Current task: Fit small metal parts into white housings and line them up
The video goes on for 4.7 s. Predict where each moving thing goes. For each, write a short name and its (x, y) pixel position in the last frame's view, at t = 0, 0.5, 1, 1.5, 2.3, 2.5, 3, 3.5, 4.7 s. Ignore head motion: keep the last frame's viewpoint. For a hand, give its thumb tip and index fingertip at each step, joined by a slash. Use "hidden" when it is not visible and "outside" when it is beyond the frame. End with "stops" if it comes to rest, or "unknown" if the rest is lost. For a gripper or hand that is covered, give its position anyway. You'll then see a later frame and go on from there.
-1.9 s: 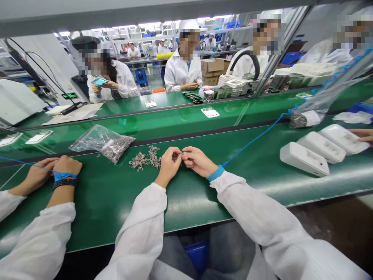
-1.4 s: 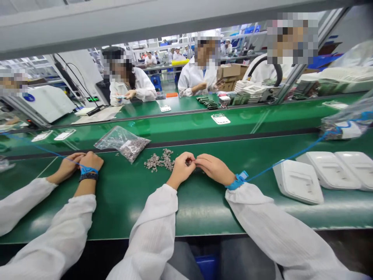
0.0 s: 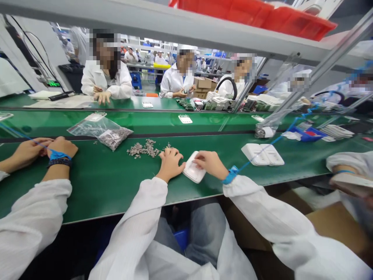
white plastic housing: (195, 167) (195, 168) (197, 169) (195, 168) (197, 167) (196, 167) (196, 169) (195, 171) (28, 174)
white plastic housing: (255, 154) (255, 154) (255, 154) (255, 154) (255, 154) (255, 154) (255, 154) (255, 154) (200, 173)
left hand: (185, 163)/(182, 159) (186, 165)/(188, 161) (184, 163)/(182, 165) (186, 165)/(183, 165) (186, 166)/(183, 164) (186, 166)/(183, 164) (186, 166)/(183, 164) (185, 166)/(182, 166) (193, 171)/(182, 174)
right hand: (195, 161)/(196, 163) (192, 162)/(191, 165) (188, 163)/(188, 164) (192, 165)/(192, 167) (190, 165)/(190, 167) (190, 165)/(189, 168) (190, 165)/(189, 168) (189, 165)/(189, 169) (178, 156)/(182, 155)

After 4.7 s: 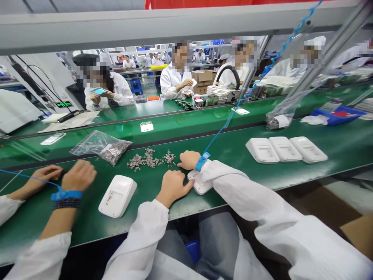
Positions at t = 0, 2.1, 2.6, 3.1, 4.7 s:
white plastic housing: (200, 183) (182, 194) (171, 194) (168, 194) (54, 200)
white plastic housing: (262, 150) hidden hidden hidden (196, 178)
left hand: (195, 179)/(184, 183) (189, 177)/(188, 176) (178, 183)/(172, 180) (177, 183)/(170, 182) unknown

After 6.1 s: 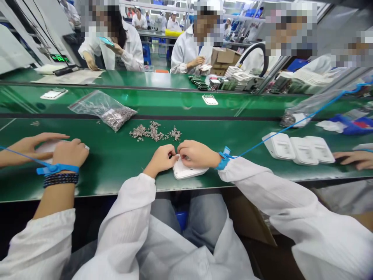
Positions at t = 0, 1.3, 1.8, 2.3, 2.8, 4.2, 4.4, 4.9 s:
white plastic housing: (189, 166) (188, 165) (191, 164) (182, 170) (151, 166) (153, 173) (131, 164) (46, 137)
white plastic housing: (279, 145) (279, 145) (279, 145) (279, 145) (279, 145) (279, 145) (279, 145) (198, 158)
left hand: (177, 156)/(172, 157) (177, 158)/(172, 157) (176, 159)/(171, 157) (173, 161)/(168, 160) (151, 164)/(146, 165) (147, 164)/(142, 167) (123, 166)/(118, 170) (190, 154)/(183, 152)
right hand: (183, 158)/(183, 159) (185, 158)/(183, 159) (183, 157)/(183, 159) (179, 159)/(177, 161) (156, 163)/(156, 166) (175, 151)/(169, 151) (226, 140)/(231, 136) (196, 147)/(196, 145)

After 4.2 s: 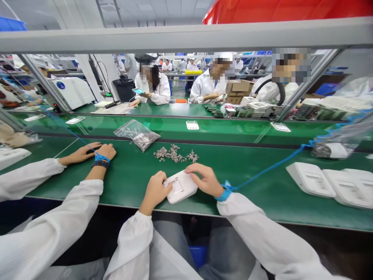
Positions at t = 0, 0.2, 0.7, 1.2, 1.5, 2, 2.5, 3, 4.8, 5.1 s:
white plastic housing: (181, 187) (159, 180) (117, 155) stops
white plastic housing: (311, 179) (311, 179) (216, 181) (207, 186) (207, 186) (203, 190) (203, 189) (201, 187) (142, 168) (86, 150)
white plastic housing: (345, 187) (345, 187) (345, 187) (345, 187) (345, 187) (345, 187) (345, 187) (345, 187) (290, 181) (222, 182)
left hand: (167, 183)/(163, 184) (147, 182)/(143, 185) (208, 177)/(201, 175) (202, 174)/(198, 174) (194, 171)/(194, 171) (190, 177)/(190, 177) (194, 179)/(190, 179) (195, 181)/(189, 178) (148, 173)/(144, 175) unknown
right hand: (194, 172)/(189, 172) (246, 166)/(251, 162) (214, 171)/(214, 169) (201, 161)/(199, 165) (203, 156)/(202, 159) (199, 177)/(200, 179) (198, 180)/(200, 180) (203, 183)/(198, 184) (273, 185)/(281, 183) (213, 186)/(210, 179)

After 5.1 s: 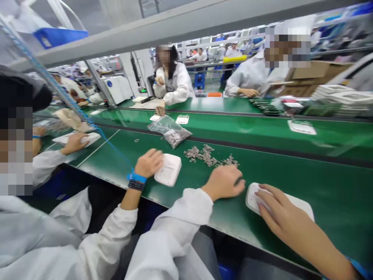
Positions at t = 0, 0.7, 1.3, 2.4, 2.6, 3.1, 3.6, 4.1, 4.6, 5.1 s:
white plastic housing: (280, 205) (262, 205) (253, 202) stops
handful of small metal parts: hidden hidden (228, 160) (228, 158) (228, 160) (230, 158) (231, 158) (232, 157) (225, 157) (226, 151)

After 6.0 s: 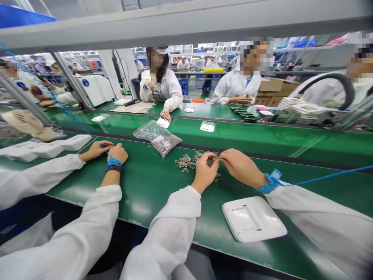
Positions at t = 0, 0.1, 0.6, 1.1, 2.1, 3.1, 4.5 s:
handful of small metal parts: (213, 159) (215, 162) (213, 158) (213, 159) (218, 160) (198, 155) (219, 162)
left hand: (218, 160)/(218, 157) (219, 161)/(218, 158) (217, 158)/(218, 158) (219, 158)/(216, 158) (223, 160)/(222, 158) (202, 154)/(202, 148) (220, 162)/(221, 161)

